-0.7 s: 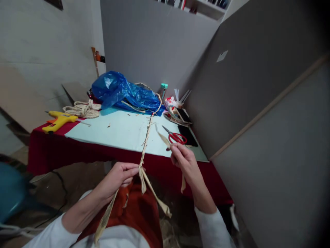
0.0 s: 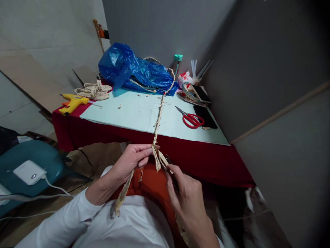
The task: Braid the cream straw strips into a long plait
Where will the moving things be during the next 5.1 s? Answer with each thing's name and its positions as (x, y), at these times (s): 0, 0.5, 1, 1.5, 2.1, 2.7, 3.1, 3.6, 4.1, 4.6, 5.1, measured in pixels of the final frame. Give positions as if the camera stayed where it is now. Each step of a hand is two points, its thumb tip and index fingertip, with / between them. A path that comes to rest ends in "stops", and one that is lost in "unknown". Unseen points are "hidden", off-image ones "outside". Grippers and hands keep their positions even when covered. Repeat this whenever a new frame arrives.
cream straw strip: (173, 179) (174, 185) (173, 172) hidden hidden hidden hidden hidden hidden hidden hidden
left hand: (155, 149)/(160, 148) (157, 152)/(159, 150) (156, 153)/(158, 152) (157, 154)/(160, 153) (154, 155)/(156, 153) (147, 156)/(149, 159) (149, 160)/(151, 164) (150, 151)/(154, 148) (159, 155)/(159, 157) (157, 155)/(159, 156) (156, 154)/(157, 158)
right hand: (171, 178)/(165, 172) (169, 181)/(161, 175) (166, 161)/(159, 162) (159, 171)/(153, 170) (156, 158)/(153, 148) (153, 154)/(146, 153) (152, 156)/(147, 152) (155, 156)/(149, 154) (160, 159)/(157, 152) (161, 160)/(156, 155) (155, 165)/(154, 159)

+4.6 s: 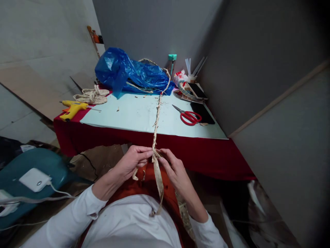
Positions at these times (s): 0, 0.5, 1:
right hand: (161, 158)/(156, 154) (156, 163)/(155, 157) (155, 159)/(152, 159)

